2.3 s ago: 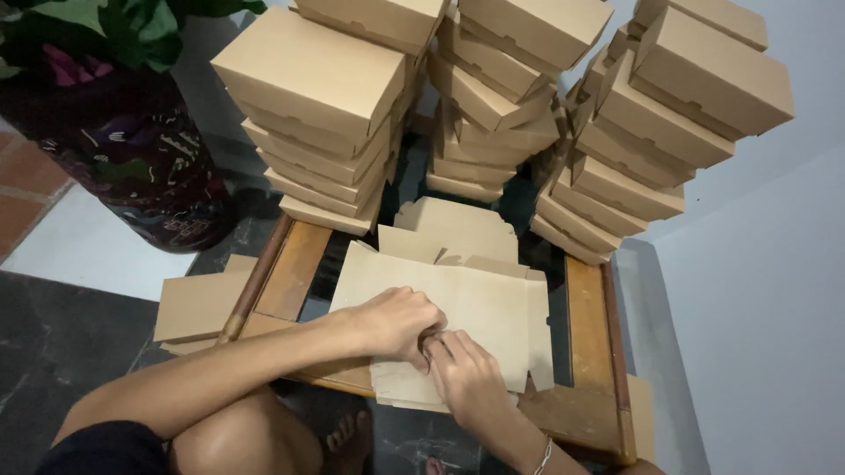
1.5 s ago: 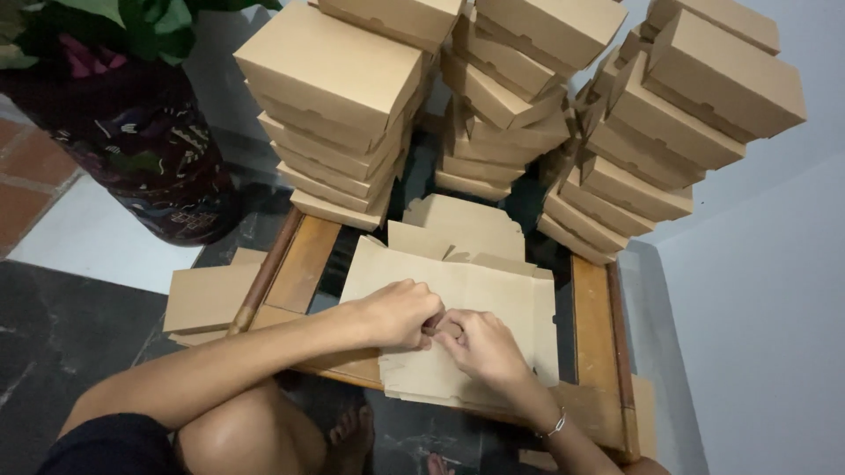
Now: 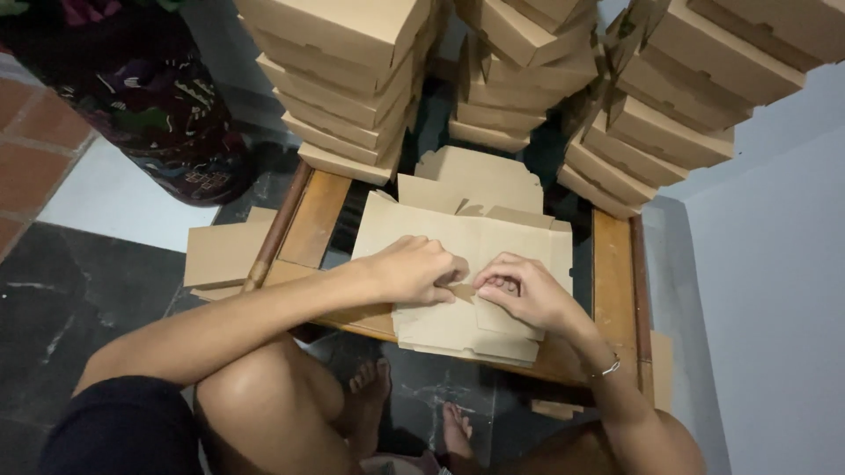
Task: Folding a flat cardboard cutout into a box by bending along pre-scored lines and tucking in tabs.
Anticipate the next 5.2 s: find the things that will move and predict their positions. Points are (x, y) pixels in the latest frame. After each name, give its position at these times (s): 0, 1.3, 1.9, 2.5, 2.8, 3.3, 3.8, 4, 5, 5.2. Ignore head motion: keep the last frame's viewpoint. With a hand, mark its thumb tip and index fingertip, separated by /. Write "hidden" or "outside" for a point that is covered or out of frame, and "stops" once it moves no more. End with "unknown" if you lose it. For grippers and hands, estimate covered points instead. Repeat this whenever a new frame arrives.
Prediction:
flat brown cardboard box cutout: (462, 257) (461, 253) (461, 251) (462, 253) (460, 251) (460, 250) (460, 251) (460, 252) (422, 252) (421, 253)
left hand: (450, 300)/(445, 285) (454, 289)/(449, 278) (442, 299)/(441, 289) (445, 297)/(446, 287) (442, 295)/(442, 286) (445, 297)/(444, 288) (443, 295)/(443, 287) (445, 298)/(446, 290) (428, 283)/(435, 267) (436, 285)/(434, 289)
right hand: (477, 291)/(476, 285) (470, 300)/(479, 291) (452, 295)/(471, 274) (461, 301)/(474, 271) (462, 305)/(474, 269) (455, 299)/(471, 265) (464, 313)/(471, 265) (457, 298)/(470, 261) (470, 343)/(473, 289) (468, 344)/(471, 289)

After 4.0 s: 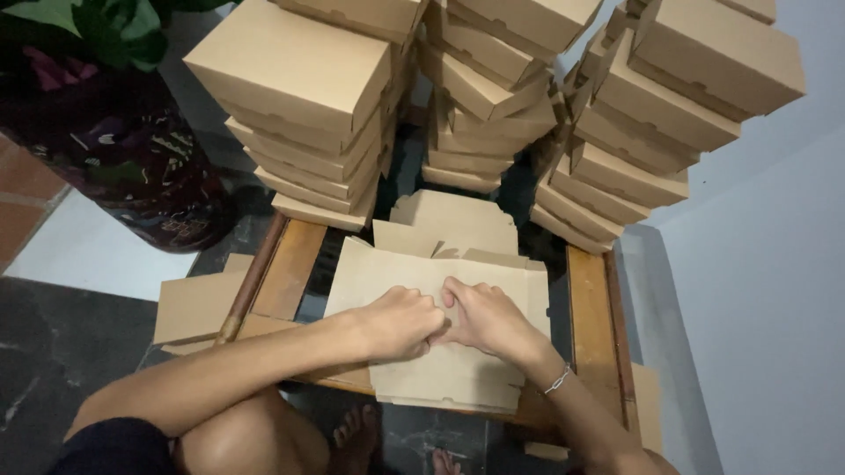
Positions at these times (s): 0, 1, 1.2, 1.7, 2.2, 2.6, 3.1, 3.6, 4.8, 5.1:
flat brown cardboard box cutout: (437, 297) (399, 299) (398, 299) (396, 296) (393, 295) stops
left hand: (424, 345)/(424, 336) (407, 329)/(414, 312) (415, 330)/(413, 335) (424, 367)/(417, 339) (439, 356)/(430, 365) (435, 367)/(430, 369) (431, 351)/(432, 358) (438, 339)/(431, 345) (435, 341)/(424, 324) (434, 339)/(424, 324)
right hand: (435, 345)/(447, 306) (450, 392)/(452, 334) (448, 393)/(450, 334) (459, 360)/(448, 338) (485, 358)/(469, 353) (479, 363)/(472, 369) (478, 355)/(471, 358) (457, 337)/(472, 346) (464, 345)/(477, 321) (467, 345)/(476, 317)

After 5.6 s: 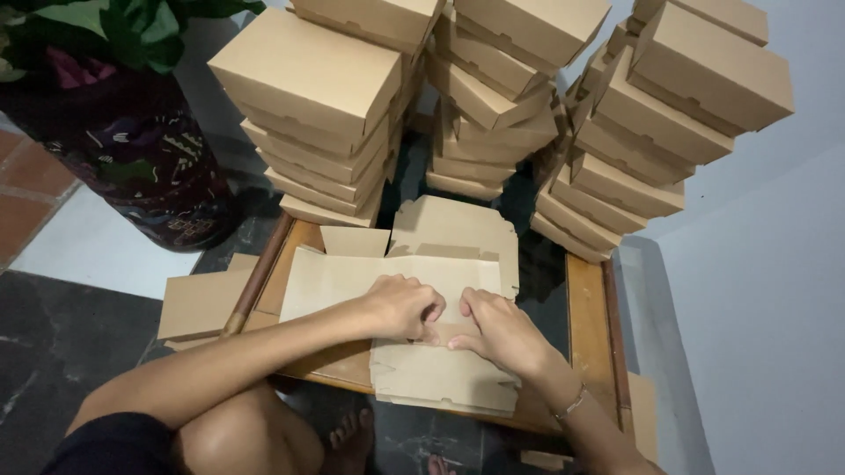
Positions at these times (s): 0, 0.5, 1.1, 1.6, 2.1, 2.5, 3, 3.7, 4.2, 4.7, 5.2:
left hand: (434, 340)/(426, 326) (430, 328)/(427, 326) (430, 333)/(424, 319) (438, 329)/(425, 318) (440, 331)/(423, 316) (439, 331)/(422, 315) (434, 329)/(418, 312) (459, 333)/(445, 331) (454, 314)/(457, 316) (463, 325)/(466, 325) (465, 345)/(469, 327)
right hand: (456, 348)/(466, 318) (430, 352)/(444, 313) (424, 352)/(442, 311) (411, 349)/(444, 309) (442, 354)/(465, 312) (461, 355)/(489, 319) (473, 352)/(503, 322) (477, 371)/(498, 327) (490, 335)/(488, 315) (494, 336)/(489, 323) (491, 343)/(487, 339)

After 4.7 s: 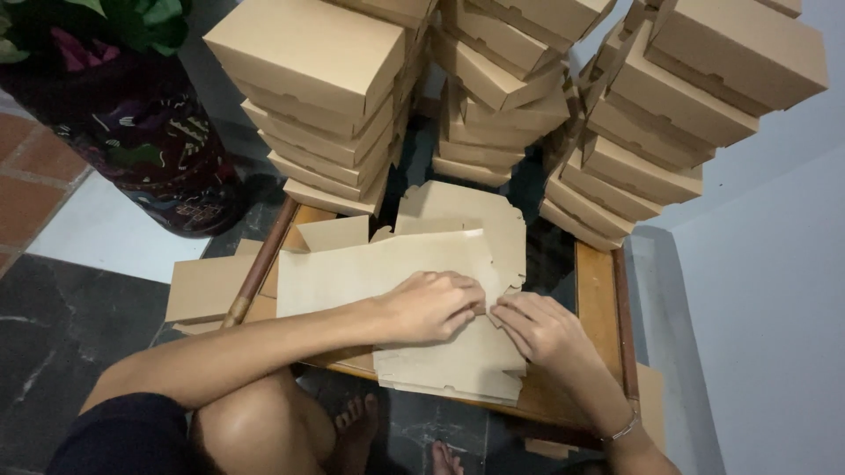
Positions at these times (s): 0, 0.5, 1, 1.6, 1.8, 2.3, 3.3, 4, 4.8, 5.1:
left hand: (469, 313)/(472, 313) (470, 333)/(475, 315) (468, 342)/(475, 318) (466, 345)/(483, 307) (465, 347)/(482, 312) (462, 347)/(478, 314) (462, 349)/(477, 315) (460, 340)/(476, 311) (456, 333)/(465, 239) (453, 331)/(449, 258)
right hand: (500, 325)/(495, 311) (497, 331)/(492, 327) (492, 324)/(493, 329) (487, 324)/(495, 318) (485, 327)/(497, 313) (496, 324)/(519, 312) (489, 330)/(482, 227) (479, 332)/(479, 251) (478, 331)/(481, 261) (478, 340)/(484, 251)

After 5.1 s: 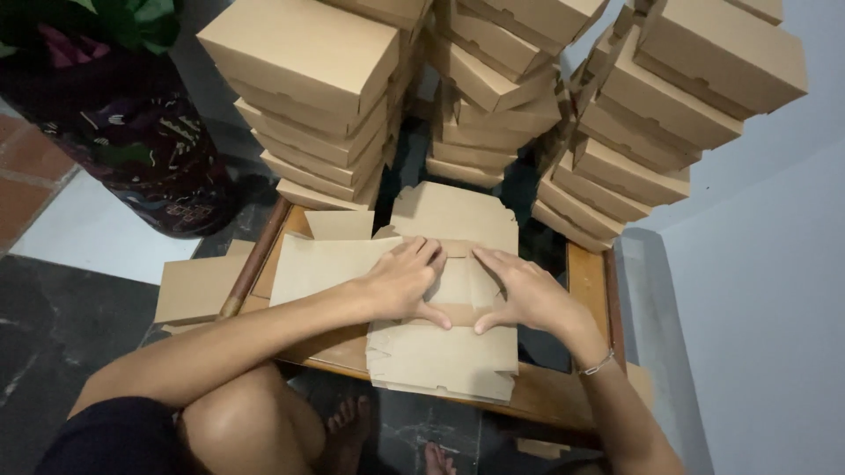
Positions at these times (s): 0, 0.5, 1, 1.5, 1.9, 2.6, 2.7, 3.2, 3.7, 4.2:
flat brown cardboard box cutout: (380, 278) (379, 277) (382, 277) (388, 308) (465, 273) (542, 201) (543, 195) (482, 237) (490, 245) (487, 280)
left hand: (446, 331)/(441, 257) (449, 318)/(444, 255) (431, 270)/(428, 239) (420, 252)/(418, 255) (440, 200)/(441, 199) (491, 193)/(454, 103) (499, 217)/(465, 114) (469, 377)/(479, 324) (464, 353)/(468, 344) (500, 328)/(488, 334)
right hand: (470, 339)/(476, 251) (462, 340)/(462, 247) (448, 342)/(456, 255) (470, 337)/(471, 290) (633, 312)/(643, 224) (583, 262)/(589, 283) (584, 255)/(593, 279) (553, 264)/(563, 287) (560, 250)/(589, 287) (579, 245)/(586, 225)

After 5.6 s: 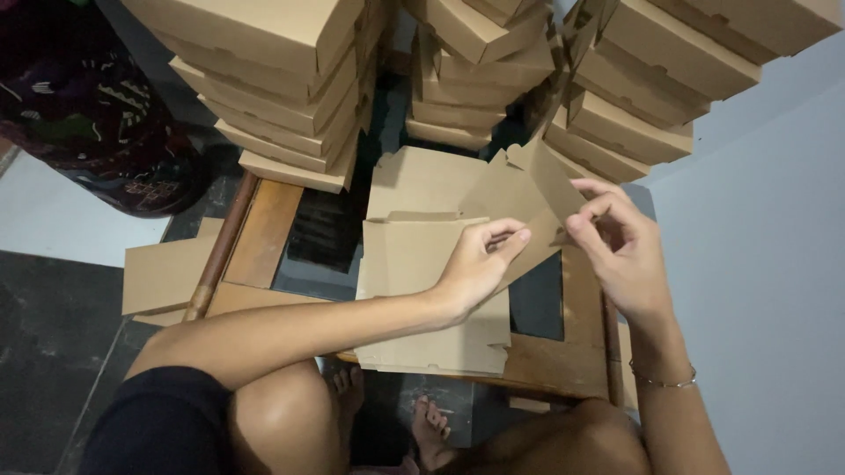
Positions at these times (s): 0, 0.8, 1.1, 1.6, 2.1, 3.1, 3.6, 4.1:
left hand: (529, 232)/(542, 235) (520, 217)/(536, 213) (521, 215)/(535, 214) (524, 215)/(536, 217) (522, 213)/(536, 218) (533, 216)/(547, 204) stops
right hand: (567, 216)/(575, 231) (526, 210)/(539, 181) (527, 210)/(539, 180) (534, 209)/(549, 178) (543, 204)/(559, 174) (555, 205)/(554, 167) (564, 201)/(552, 169) (564, 204)/(549, 171)

